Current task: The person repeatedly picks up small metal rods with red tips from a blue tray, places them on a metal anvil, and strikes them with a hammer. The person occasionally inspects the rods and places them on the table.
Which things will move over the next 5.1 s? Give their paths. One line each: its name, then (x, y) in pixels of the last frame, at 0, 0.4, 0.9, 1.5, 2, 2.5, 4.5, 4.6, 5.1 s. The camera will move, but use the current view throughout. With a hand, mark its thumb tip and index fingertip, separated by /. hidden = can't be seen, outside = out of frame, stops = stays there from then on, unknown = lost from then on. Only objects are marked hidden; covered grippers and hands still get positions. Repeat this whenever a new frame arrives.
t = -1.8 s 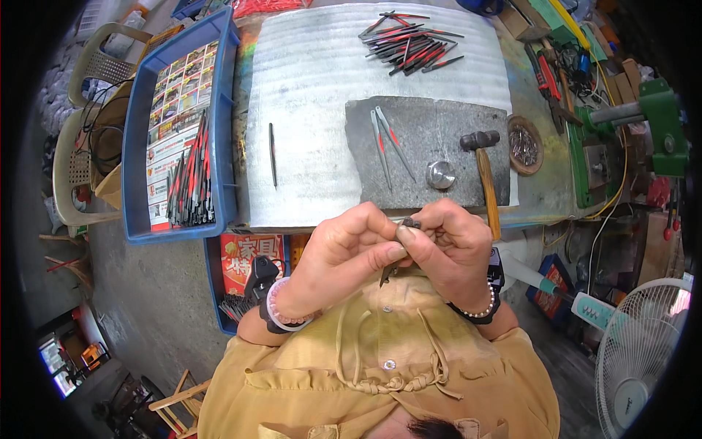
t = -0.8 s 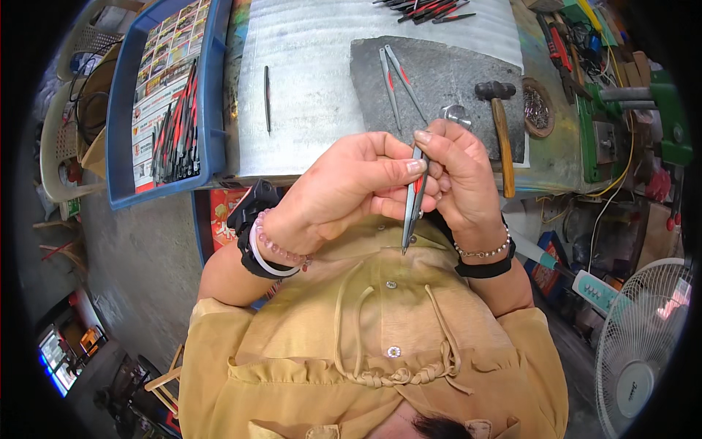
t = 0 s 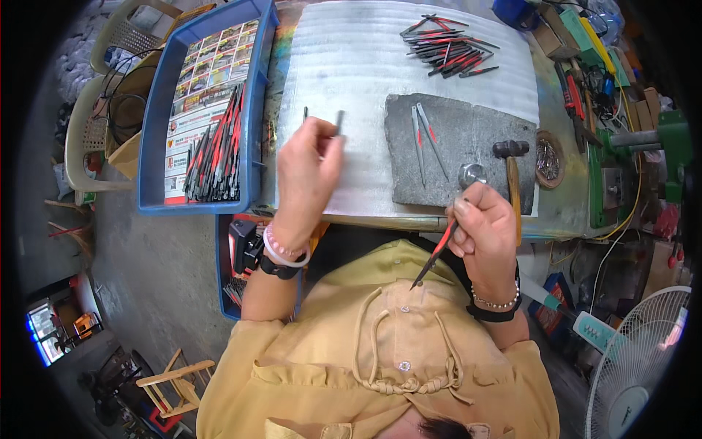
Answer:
red and black compass leg with clamp screw: (441, 245) (440, 252) (453, 253) (442, 252) (440, 224) (428, 258) (459, 260) (457, 261) (446, 255)
grey metal rod with red band: (338, 132) (305, 119) (307, 137) stops
grey metal rod with red band: (419, 142) (419, 142) (413, 129) (395, 163) (429, 226) (421, 257) (313, 138) stops
grey metal rod with red band: (432, 138) (432, 138) (432, 138) (432, 138) (432, 138) (432, 138) (423, 117) (420, 119) (430, 200)
left hand: (340, 141)/(335, 140) (301, 120)/(292, 119) (408, 134)/(396, 91) (396, 165)/(389, 126) (425, 234)/(426, 225) (436, 231)/(431, 231) (422, 122)/(402, 117) (417, 120)/(398, 118) (424, 205)/(426, 189)
right hand: (456, 199)/(457, 213) (451, 216)/(458, 224) (462, 224)/(467, 231) (450, 224)/(455, 228) (439, 220)/(445, 224) (442, 207)/(450, 220) (465, 232)/(472, 239) (466, 232)/(473, 239) (458, 230)/(461, 233)

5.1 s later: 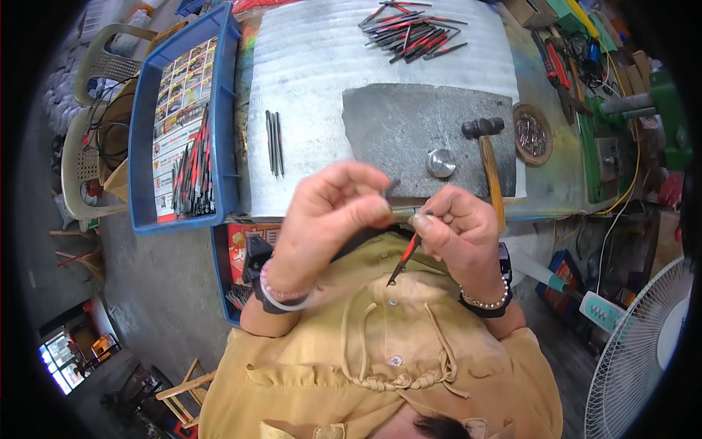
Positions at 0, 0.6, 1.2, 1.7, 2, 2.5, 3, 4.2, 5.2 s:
red and black compass leg with clamp screw: (409, 250) (411, 224) (401, 260) (408, 253) (414, 234) (411, 244) (576, 184) (564, 153) (564, 153)
grey metal rod with red band: (384, 194) (394, 226) (392, 263) (397, 254) (398, 242) (394, 252) (291, 125) (283, 135) (283, 135)
left hand: (382, 200)/(384, 182) (402, 240)/(390, 229) (404, 247)/(402, 239) (410, 222)/(410, 225) (405, 204)/(411, 212) (404, 216)/(409, 222) (294, 134)/(287, 134) outside (355, 27)/(344, 26)
right hand: (420, 223)/(424, 226) (405, 226)/(417, 230) (411, 230)/(427, 238) (417, 191)/(426, 209) (417, 177)/(431, 197) (418, 188)/(423, 207) (588, 154)/(585, 162) (549, 168)/(550, 164) (484, 180)/(492, 149)

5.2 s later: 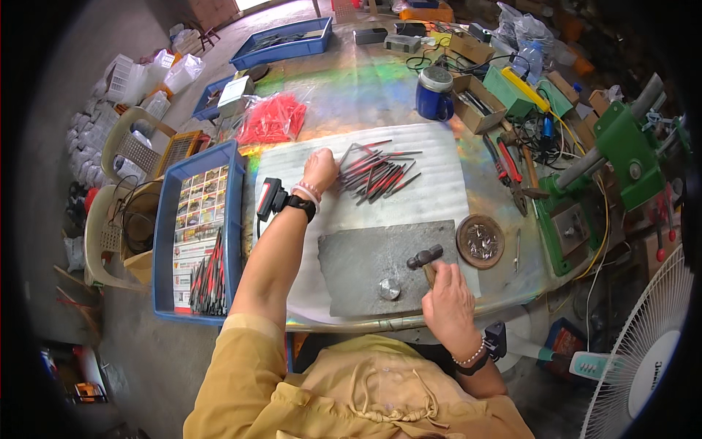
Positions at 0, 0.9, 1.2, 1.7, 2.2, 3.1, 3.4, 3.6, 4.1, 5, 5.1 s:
ball-peen hammer with wooden handle: (431, 273) (509, 273) (490, 240) (490, 232) (508, 230) (454, 278) (421, 293) (420, 292) (415, 295) (413, 287) (398, 285)
grey metal rod with red band: (344, 159) (337, 198) (342, 289) (345, 296) (346, 297) (359, 293) (364, 294) (363, 295) (351, 298) (334, 286) (337, 283)
left hand: (335, 163)/(327, 161) (320, 196)/(319, 194) (334, 292)/(332, 287) (352, 297)/(354, 291) (356, 298)/(361, 290) (364, 296)/(374, 294) (366, 296)/(380, 292) (365, 297)/(378, 293) (361, 296)/(372, 295) (343, 289)/(353, 288) (354, 290)/(361, 287)
right hand: (435, 291)/(438, 266) (490, 277)/(492, 267) (483, 248)/(491, 243) (488, 240)/(495, 242) (497, 238)/(498, 235) (441, 284)/(441, 287) (396, 303)/(400, 305) (396, 303)/(399, 302) (388, 301)/(397, 301) (400, 302)/(412, 282) (393, 301)/(401, 282)

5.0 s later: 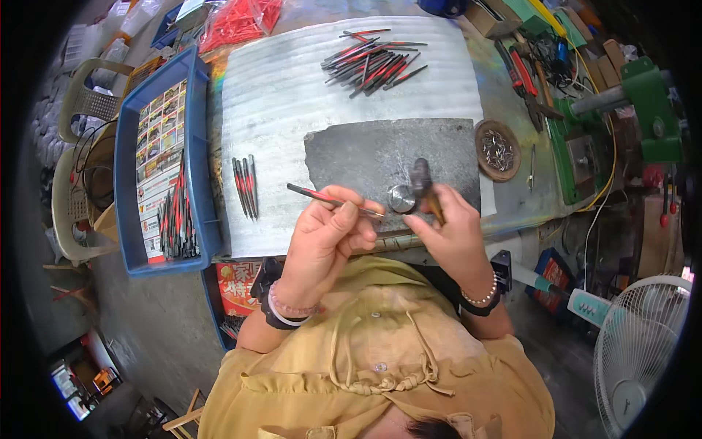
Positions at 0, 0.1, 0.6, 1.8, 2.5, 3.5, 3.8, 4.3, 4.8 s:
ball-peen hammer with wooden handle: (430, 198) (411, 195) (444, 191) (462, 180) (465, 188) (423, 208) (477, 232) (461, 245) (463, 243)
grey metal rod with red band: (331, 200) (335, 195) (353, 191) (373, 180) (361, 177) hidden hidden hidden hidden
left hand: (344, 202)/(357, 200) (358, 203)/(366, 199) (377, 199)/(383, 201) (384, 190)/(389, 192) (382, 191)/(386, 194) (392, 225)/(403, 199) (396, 211)/(405, 201) stops
right hand: (412, 217)/(425, 192) (404, 215)/(413, 191) (437, 205)/(436, 183) (449, 205)/(444, 169) (453, 212)/(447, 180) (414, 233)/(425, 202) (468, 269)/(479, 218) (465, 276)/(469, 228) (475, 282)/(484, 231)

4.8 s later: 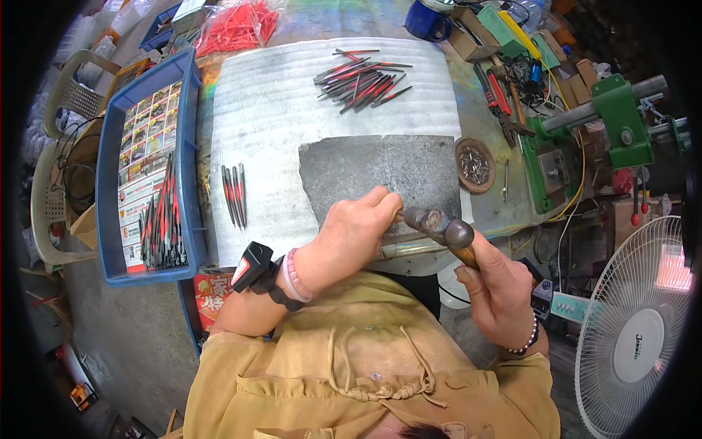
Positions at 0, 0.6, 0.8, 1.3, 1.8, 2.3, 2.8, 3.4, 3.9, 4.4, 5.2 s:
ball-peen hammer with wooden handle: (454, 243) (454, 242) (491, 240) (426, 213) (460, 199) (441, 193) (428, 201) (460, 206) (485, 164) (484, 151) (476, 200)
grey metal rod with red band: hidden hidden (374, 192) (352, 207) (324, 186) (336, 186) stops
grey metal rod with red band: hidden hidden hidden hidden hidden hidden (309, 80) (417, 268) (324, 234) (363, 221) (371, 206)
left hand: (381, 218)/(393, 210) (386, 214)/(392, 210) (390, 215)/(394, 214) (363, 209)/(383, 216) (332, 218)/(322, 187) (318, 112)/(314, 98) (287, 105)/(280, 105) (401, 287)/(417, 265) (336, 241)/(334, 227) (367, 231)/(369, 217) (377, 216)/(392, 211)
right hand: (466, 278)/(473, 230) (486, 283)/(490, 256) (470, 270)/(474, 235) (401, 245)/(397, 245) (439, 219)/(435, 215) (427, 209)/(423, 206) (421, 213)/(421, 208) (441, 231)/(440, 235) (484, 177)/(489, 170) (481, 163)/(488, 164) (450, 222)/(451, 221)

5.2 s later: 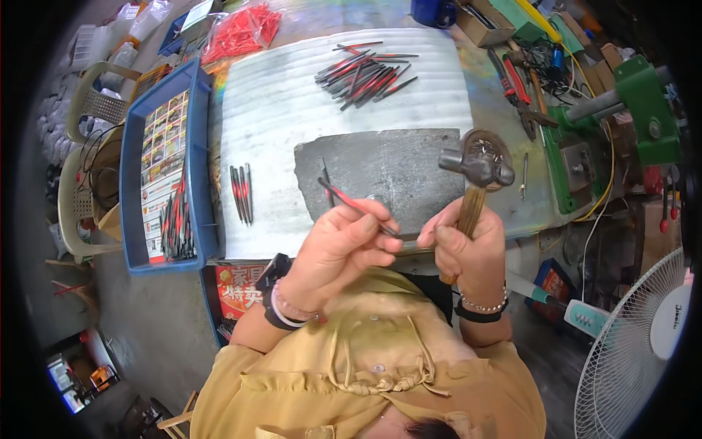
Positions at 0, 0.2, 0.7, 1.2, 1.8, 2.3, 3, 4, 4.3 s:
ball-peen hammer with wooden handle: (472, 201) (456, 218) (422, 234) (433, 188) (428, 191) (427, 191) (429, 191) (456, 241) (537, 302)
grey metal rod with red band: (356, 206) (362, 213) (354, 216) (324, 195) (342, 199) (353, 206) (361, 208) hidden hidden
left hand: (361, 217)/(379, 211) (365, 217)/(384, 215) (367, 222)/(382, 217) (351, 206)/(358, 203) (367, 208)/(371, 207) (367, 210)/(372, 210) (368, 214)/(377, 208) (377, 224)/(386, 215) (372, 222)/(388, 212)
right hand: (440, 224)/(443, 223) (417, 238)/(414, 245) (396, 242)/(413, 229) (426, 211)/(425, 188) (416, 212)/(413, 200) (415, 212)/(414, 199) (416, 211)/(415, 199) (456, 280)/(465, 236) (514, 331)/(520, 307)

